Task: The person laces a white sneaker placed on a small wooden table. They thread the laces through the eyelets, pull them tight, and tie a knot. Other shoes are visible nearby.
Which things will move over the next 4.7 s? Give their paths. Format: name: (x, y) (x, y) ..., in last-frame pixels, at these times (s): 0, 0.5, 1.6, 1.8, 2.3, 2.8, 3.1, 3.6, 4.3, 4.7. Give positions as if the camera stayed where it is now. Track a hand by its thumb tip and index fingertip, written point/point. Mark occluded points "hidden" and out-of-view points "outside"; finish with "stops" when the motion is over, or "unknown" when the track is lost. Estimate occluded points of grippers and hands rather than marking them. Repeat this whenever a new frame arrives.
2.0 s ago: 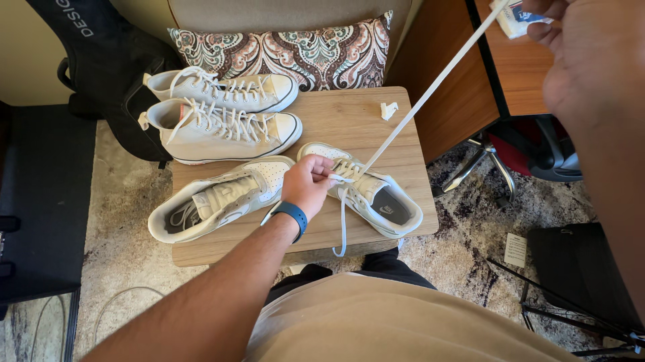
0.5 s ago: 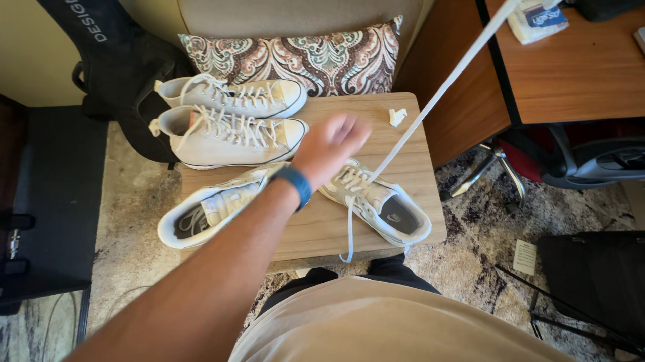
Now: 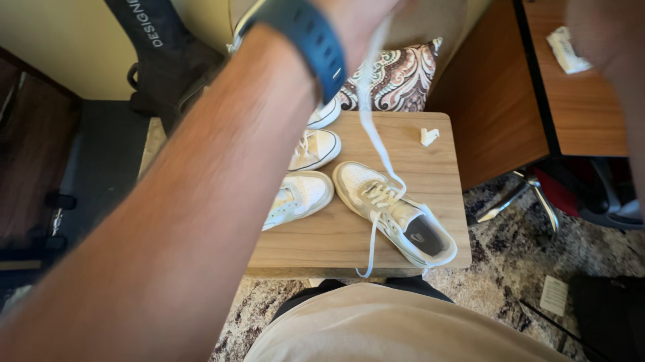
white low-top sneaker: (394, 213) (394, 213) (385, 205) (384, 205) (382, 205) (381, 205) (379, 206) (379, 204) (378, 205) (378, 211)
white shoelace: (385, 161) (323, 170) (376, 189) (377, 189) (375, 186) (375, 184) (375, 187) (379, 191) (382, 189) (376, 185)
left hand: outside/(416, 8) (118, 27)/(123, 29) (381, 195)/(375, 202) (381, 194)/(374, 200) (379, 192)/(373, 197) (385, 196)/(377, 198) (379, 196)/(372, 198) (377, 195)/(375, 196) (384, 199)/(374, 196) (390, 120)/(373, 170)

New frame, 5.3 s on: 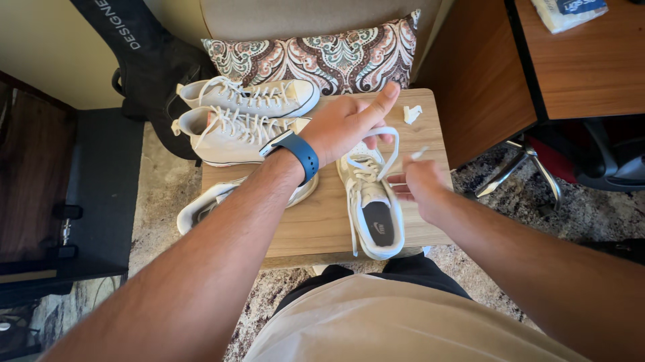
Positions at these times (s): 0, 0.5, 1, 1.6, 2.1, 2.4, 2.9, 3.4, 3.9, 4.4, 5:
white shoelace: (378, 171) (372, 172) (373, 169) (372, 173) (384, 170) (388, 175) (396, 176) (397, 176) (397, 171) (396, 175) (395, 176)
left hand: (391, 89)/(381, 144) (397, 89)/(371, 97) (388, 90)/(377, 108) (380, 103)/(369, 134) (368, 160)/(380, 135) (368, 153)/(373, 103) (361, 156)/(359, 106) (368, 176)/(366, 128) (361, 162)/(355, 135) (376, 162)/(359, 159) (367, 172)/(362, 168)
right hand: (402, 157)/(396, 172) (403, 159)/(398, 172) (402, 156)/(396, 171) (403, 165)/(395, 177) (400, 167)/(394, 176) (390, 166)/(392, 178) (390, 173)/(389, 181) (413, 175)/(404, 178) (392, 175)/(389, 178) (406, 172)/(400, 177) (398, 174)/(395, 177)

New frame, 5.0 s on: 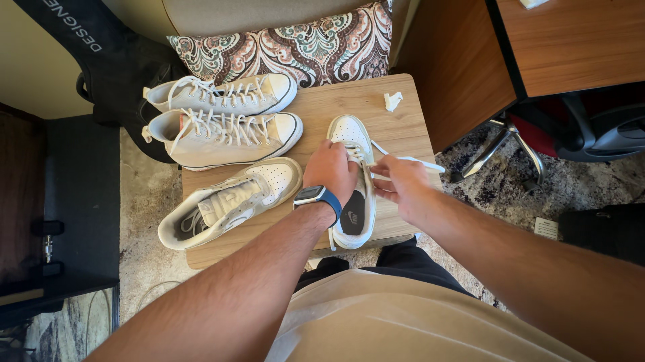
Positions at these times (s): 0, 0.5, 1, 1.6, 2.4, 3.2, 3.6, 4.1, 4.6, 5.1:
white shoelace: (378, 165) (378, 161) (377, 164) (377, 164) (352, 172) stops
left hand: (350, 163)/(344, 159) (355, 169)/(349, 164) (355, 169)/(347, 162) (354, 175)/(347, 168) (359, 211)/(347, 181) (339, 181)/(338, 170) (342, 206)/(327, 171) (339, 186)/(328, 180) (340, 189)/(328, 180) (342, 193)/(327, 180)
right hand: (382, 162)/(379, 166) (372, 161)/(372, 169) (385, 159)/(381, 166) (386, 161)/(380, 166) (384, 165)/(377, 177) (365, 215)/(371, 195) (356, 209)/(382, 169) (356, 187)/(359, 166) (359, 182)/(353, 172) (357, 194)/(360, 171)

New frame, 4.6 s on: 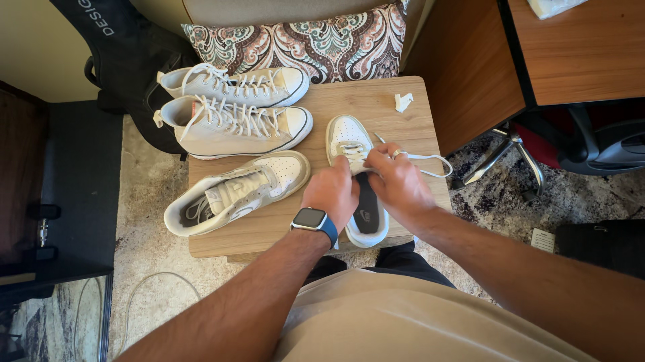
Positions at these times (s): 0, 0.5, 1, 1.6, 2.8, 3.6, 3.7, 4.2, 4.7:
white shoelace: (369, 157) (369, 157) (369, 157) (387, 158) (422, 157) (346, 168) (346, 168) (347, 168) (337, 171)
left hand: (353, 182)/(342, 172) (354, 186)/(341, 172) (342, 161)/(327, 184) (352, 183)/(339, 187) (349, 181)/(345, 182) (339, 177)/(339, 176) (342, 178)/(341, 177) (344, 166)/(343, 172) (312, 161)/(323, 170)
right hand: (373, 175)/(368, 165) (370, 187)/(374, 165) (404, 161)/(388, 176) (449, 125)/(441, 125) outside (356, 173)/(355, 171) (356, 173)/(355, 171) (350, 175)/(357, 164) (350, 175)/(357, 166)

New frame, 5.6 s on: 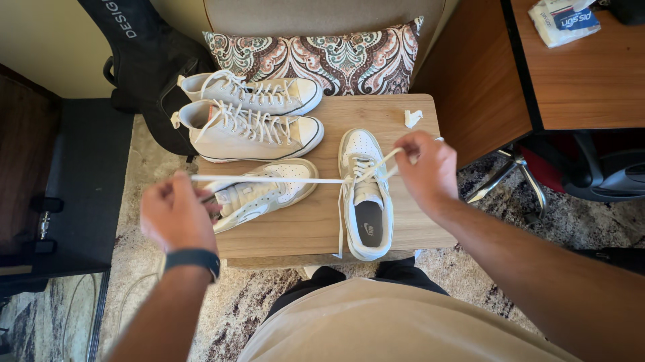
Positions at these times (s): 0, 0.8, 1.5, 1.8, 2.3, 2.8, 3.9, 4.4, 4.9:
white shoelace: (343, 181) (361, 178) (369, 173) (366, 173) (366, 174) (368, 176) (364, 175) (362, 178) (360, 180)
left hand: (181, 174)/(184, 178) (332, 177)/(330, 182) (359, 184)/(336, 198) (352, 178)/(347, 188) (362, 172)/(353, 188) (351, 185)/(346, 191) (357, 169)/(352, 184) (349, 169)/(348, 180) (348, 183)/(343, 184)
right hand: (400, 151)/(399, 148) (376, 149)/(386, 158) (382, 153)/(389, 152) (384, 157)/(389, 151) (375, 179)/(379, 164) (374, 185)/(384, 168) (375, 186)/(386, 167) (377, 187)/(383, 176) (379, 184)/(382, 177)

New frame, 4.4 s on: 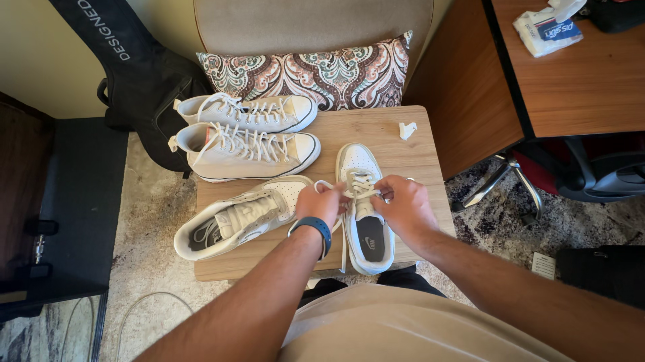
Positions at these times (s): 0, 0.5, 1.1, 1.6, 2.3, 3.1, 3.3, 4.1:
white shoelace: (358, 192) (356, 194) (344, 206) (348, 199) (353, 190) (323, 180) (321, 178) hidden
left hand: (345, 183)/(344, 194) (344, 196)/(338, 198) (273, 286)/(279, 299) (293, 220)/(298, 228) (347, 183)/(330, 189) (237, 97)/(233, 126) (210, 70)/(210, 105) unknown

